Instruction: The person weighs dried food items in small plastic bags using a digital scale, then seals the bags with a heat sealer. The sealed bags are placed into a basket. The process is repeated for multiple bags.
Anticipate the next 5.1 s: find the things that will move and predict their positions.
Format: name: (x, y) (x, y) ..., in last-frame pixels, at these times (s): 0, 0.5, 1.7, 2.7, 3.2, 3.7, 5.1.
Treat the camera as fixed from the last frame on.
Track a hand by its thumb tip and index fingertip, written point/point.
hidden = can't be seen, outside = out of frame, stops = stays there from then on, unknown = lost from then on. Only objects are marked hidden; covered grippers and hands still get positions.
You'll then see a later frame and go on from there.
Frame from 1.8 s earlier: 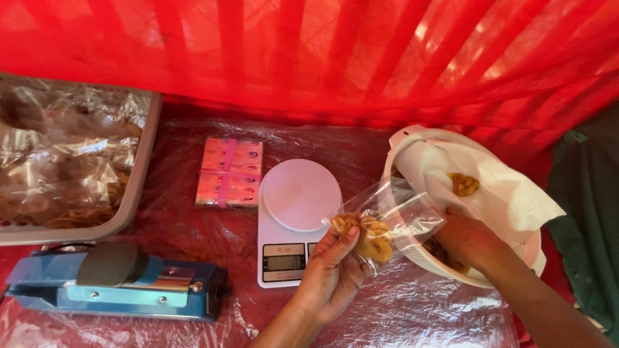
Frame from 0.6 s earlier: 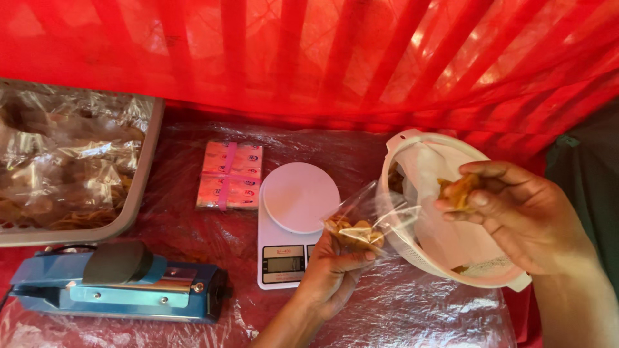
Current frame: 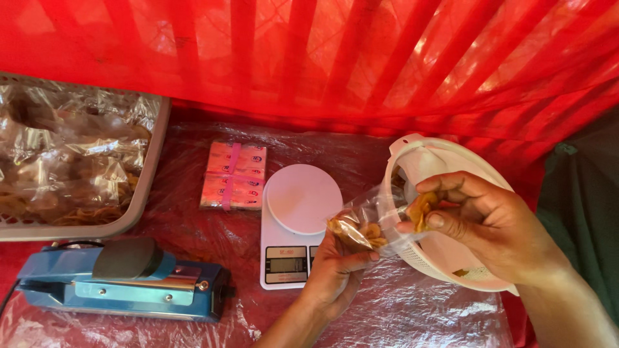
small clear plastic bag of chips: (366, 225) (368, 228) (378, 228) (378, 226) (375, 223) (370, 228) (352, 211)
handful of yellow chips: (421, 210) (414, 198) hidden hidden hidden hidden hidden
handful of yellow chips: hidden hidden hidden hidden (466, 192) (403, 213) hidden
left hand: (375, 257)/(356, 212) (377, 260)/(362, 212) (344, 226)/(360, 214) (339, 217)/(362, 214) (335, 214)/(360, 210) (340, 216)/(364, 214) (286, 241)/(271, 219)
right hand: (437, 217)/(420, 194) (418, 211)/(415, 185) (420, 216)/(414, 209) (432, 234)/(431, 226) (482, 193)/(467, 184) (405, 221)/(406, 207) (371, 190)/(370, 185)

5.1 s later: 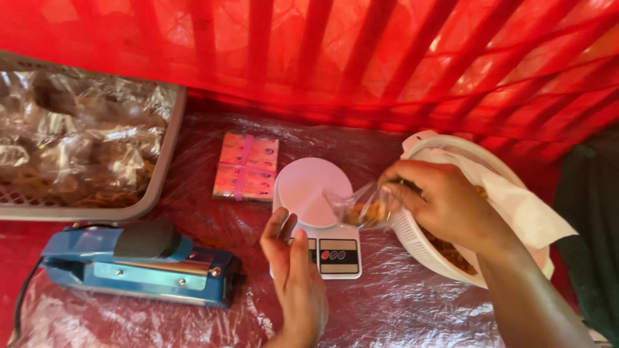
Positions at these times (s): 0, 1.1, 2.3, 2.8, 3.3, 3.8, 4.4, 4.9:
small clear plastic bag of chips: (366, 209) (329, 189) stops
single yellow chip: hidden hidden hidden hidden hidden hidden (443, 217) (342, 223)
left hand: (297, 237)/(282, 214) (287, 283)/(272, 266) (302, 286)/(294, 280) (303, 283)/(298, 280) (307, 282)/(303, 282) (309, 283)/(306, 281) (308, 281)/(307, 281) (295, 284)/(292, 285)
right hand: (385, 188)/(384, 182) (363, 231)/(367, 188) (468, 238)/(465, 223) (466, 245)/(462, 232) (471, 246)/(468, 234) (466, 247)/(464, 236) (457, 224)/(455, 213) (348, 235)/(352, 228)

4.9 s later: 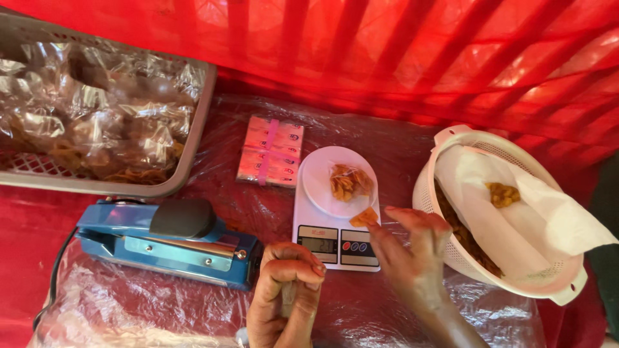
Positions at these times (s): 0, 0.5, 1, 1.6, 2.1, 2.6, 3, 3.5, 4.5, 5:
small clear plastic bag of chips: (350, 183) (350, 183) (350, 183) (350, 183) (350, 183) (383, 222) (377, 224) (402, 219) (373, 215) (372, 224)
left hand: (319, 278)/(318, 278) (317, 279)/(316, 279) (322, 281)/(320, 279) (326, 282)/(326, 283) (340, 233)/(348, 213) (362, 238)/(368, 229) (358, 226)/(354, 176) (389, 234)/(393, 215) (348, 210)/(351, 211) (345, 209)/(349, 218)
right hand: (370, 231)/(375, 225) (375, 217)/(364, 198) (479, 258)/(475, 250) (460, 252)/(463, 245) (382, 210)/(366, 199) (408, 228)/(397, 216) (424, 231)/(413, 217) (442, 193)/(432, 186) (407, 229)/(421, 213) (413, 227)/(403, 216)

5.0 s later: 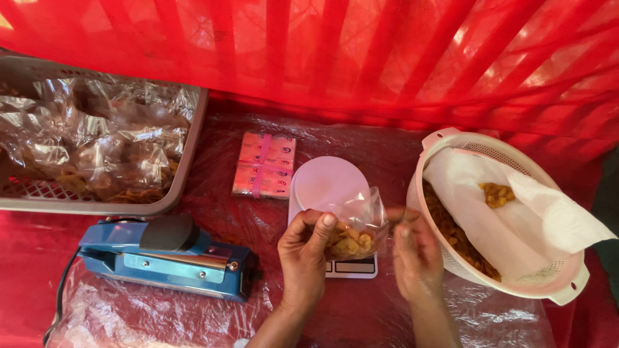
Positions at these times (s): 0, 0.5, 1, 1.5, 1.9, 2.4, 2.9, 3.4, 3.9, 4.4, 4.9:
small clear plastic bag of chips: (356, 228) (363, 235) (360, 236) (357, 234) (357, 232) (357, 236) (359, 238) (353, 230) (354, 235) (343, 238) (354, 237)
left hand: (327, 216)/(333, 223) (343, 230)/(342, 225) (350, 232)/(347, 231) (335, 221)/(331, 220) (323, 213)/(327, 215) (343, 231)/(340, 225) (353, 231)/(341, 232) (327, 214)/(331, 211) (322, 219)/(327, 222) (318, 217)/(320, 216) (331, 230)/(309, 197)
right hand: (398, 230)/(387, 219) (401, 212)/(395, 210) (383, 227)/(385, 223) (383, 223)/(382, 215) (397, 217)/(390, 214) (386, 222)/(381, 220) (386, 219)/(379, 219) (392, 214)/(386, 210) (381, 233)/(376, 207) (384, 227)/(377, 219) (394, 223)/(384, 221)

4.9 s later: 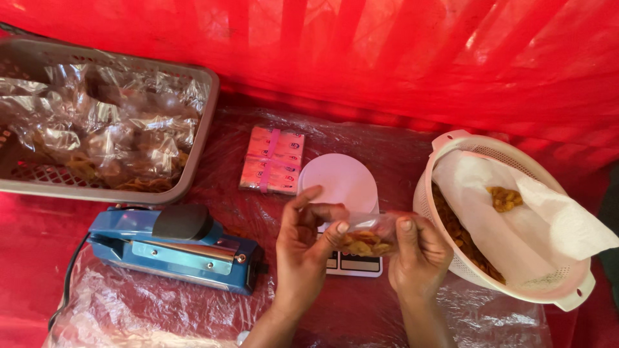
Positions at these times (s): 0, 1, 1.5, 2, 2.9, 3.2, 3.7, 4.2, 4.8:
small clear plastic bag of chips: (366, 236) (355, 269) (319, 236) (241, 231) (200, 241) (200, 242) (197, 243) (191, 242) (190, 243)
blue heat sealer: (175, 246) (175, 246) (175, 246) (175, 246) (175, 246) (175, 246) (175, 246) (175, 246) (118, 243)
left hand: (343, 229)/(321, 194) (324, 256)/(307, 187) (306, 260)/(298, 230) (222, 257)/(197, 223) (198, 257)/(148, 239) (199, 258)/(142, 243) (199, 256)/(143, 241) (201, 256)/(144, 241) (206, 253)/(147, 239)
right hand: (406, 223)/(395, 221) (371, 256)/(338, 250) (329, 223)/(320, 209) (242, 202)/(239, 198) (211, 197)/(209, 197) (208, 195)/(204, 197) (205, 197)/(200, 198) (211, 175)/(212, 164) (98, 200)/(77, 171)

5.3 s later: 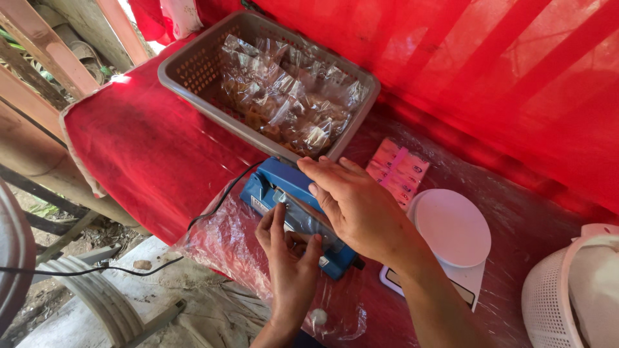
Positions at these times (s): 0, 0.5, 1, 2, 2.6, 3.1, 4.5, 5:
right hand: (310, 189)/(302, 163) (320, 200)/(309, 171) (321, 207)/(309, 178) (327, 215)/(310, 179) (326, 214)/(311, 179) (326, 215)/(310, 180) (327, 215)/(310, 181) (320, 193)/(308, 163)

